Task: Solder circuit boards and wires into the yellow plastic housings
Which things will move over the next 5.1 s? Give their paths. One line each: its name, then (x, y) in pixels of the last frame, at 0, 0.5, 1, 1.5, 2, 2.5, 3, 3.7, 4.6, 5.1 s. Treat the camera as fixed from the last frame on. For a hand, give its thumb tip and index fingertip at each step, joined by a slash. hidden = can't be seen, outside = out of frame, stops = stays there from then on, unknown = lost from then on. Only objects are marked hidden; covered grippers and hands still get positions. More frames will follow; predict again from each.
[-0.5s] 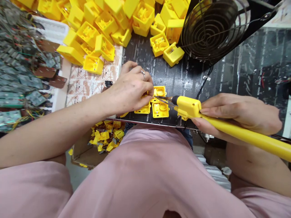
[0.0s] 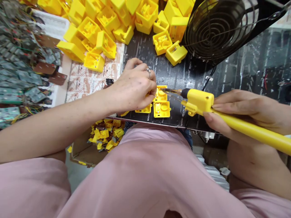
yellow soldering gun: (218, 117) (201, 106) (193, 106) (206, 100) (198, 103) (207, 109) (195, 109) (197, 96) (244, 135) (201, 135)
small circuit board with wires: hidden hidden hidden hidden (163, 104) (171, 103) (161, 105) (154, 117) hidden hidden
left hand: (153, 90)/(148, 97) (151, 94)/(154, 92) (115, 91)/(119, 92) unknown
right hand: (206, 116)/(208, 113) (183, 112)/(181, 105) (168, 111)/(174, 100) (183, 105)/(182, 91) (168, 107)/(163, 110) (170, 108)/(173, 110) (164, 108)/(169, 107) (166, 105)/(176, 94) (242, 124)/(248, 105) (181, 128)/(194, 134)

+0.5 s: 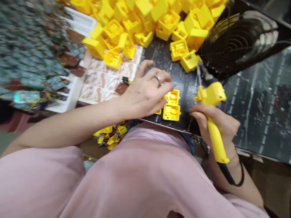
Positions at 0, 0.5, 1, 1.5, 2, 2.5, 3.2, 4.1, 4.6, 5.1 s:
yellow soldering gun: (212, 114) (203, 114) (219, 109) (212, 110) (221, 117) (209, 116) (213, 104) (256, 147) (210, 142) (212, 145)
small circuit board with wires: hidden hidden hidden (176, 108) (185, 107) (177, 107) (165, 118) hidden hidden hidden
left hand: (164, 97)/(166, 95) (131, 89)/(133, 91) unknown
right hand: (193, 117)/(192, 111) (176, 115)/(185, 105) (194, 111)/(196, 98) (180, 111)/(177, 113) (181, 112)/(188, 114) (176, 111)/(185, 111) (179, 108)/(194, 99) (255, 137)/(262, 120) (190, 133)/(203, 140) (188, 133)/(202, 139)

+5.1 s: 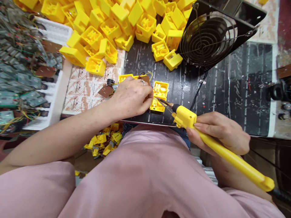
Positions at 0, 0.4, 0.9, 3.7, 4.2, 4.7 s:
yellow soldering gun: (201, 133) (207, 130) (206, 131) hidden (221, 125) (230, 120)
yellow plastic housing: (161, 90) (161, 90) (161, 90) (161, 90) (137, 93) hidden
yellow plastic housing: (158, 104) (158, 104) (158, 104) (158, 104) (140, 109) hidden
yellow plastic housing: hidden hidden hidden (147, 101) (123, 109) hidden
yellow housing with brown board: (143, 79) (143, 79) (143, 79) hidden (121, 92) hidden
left hand: (149, 96)/(146, 100) (149, 96)/(146, 99) (149, 95)/(147, 99) (149, 106)/(154, 96) (116, 112)/(128, 99) (101, 95)/(109, 93)
right hand: (179, 127)/(191, 130) (190, 123)/(197, 126) (189, 125)/(198, 122) unknown

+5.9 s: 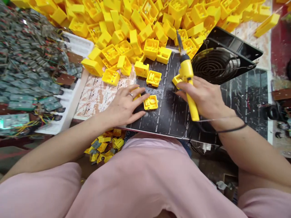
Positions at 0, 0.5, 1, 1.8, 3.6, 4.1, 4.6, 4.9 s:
yellow soldering gun: (188, 82) (185, 106) (184, 108) (185, 117) hidden hidden (180, 145) (187, 146)
yellow plastic housing: (178, 81) (166, 113) (170, 112) (171, 120) (165, 119) stops
yellow plastic housing: (151, 102) (155, 110) (153, 109) (172, 116) (154, 118) stops
yellow plastic housing: (136, 93) (134, 101) (132, 108) (164, 119) (142, 117) stops
left hand: (143, 111)/(148, 97) (151, 114)/(160, 102) (138, 110)/(134, 99) (163, 118)/(171, 107) (128, 101)/(130, 104) (133, 118)/(135, 121) (134, 116)/(132, 120) (136, 117)/(132, 120)
right hand: (180, 92)/(174, 87) (168, 107)/(167, 99) (169, 118)/(172, 107) (171, 122)/(169, 109) unknown

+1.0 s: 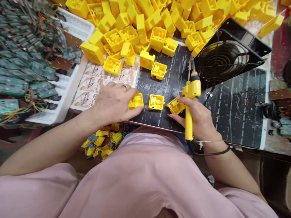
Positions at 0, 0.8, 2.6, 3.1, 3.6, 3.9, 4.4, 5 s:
yellow soldering gun: (189, 103) (190, 111) hidden hidden (185, 138) (193, 139) (190, 138) (194, 136)
yellow plastic housing: (176, 106) (177, 113) (172, 111) stops
yellow plastic housing: (156, 102) (175, 111) (159, 110) stops
yellow plastic housing: (135, 101) (167, 113) (146, 110) stops
left hand: (141, 103)/(136, 92) (165, 113)/(174, 102) (131, 93)/(132, 96) (136, 110)/(137, 114) (137, 109)/(135, 113) stops

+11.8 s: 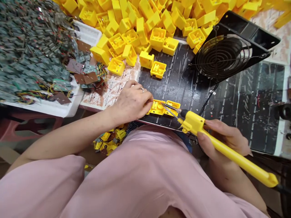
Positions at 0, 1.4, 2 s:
left hand: (150, 99)/(148, 102) (151, 101)/(147, 106) (149, 104)/(146, 109)
right hand: (195, 129)/(208, 121) (191, 130)/(202, 124) (193, 133)/(197, 128)

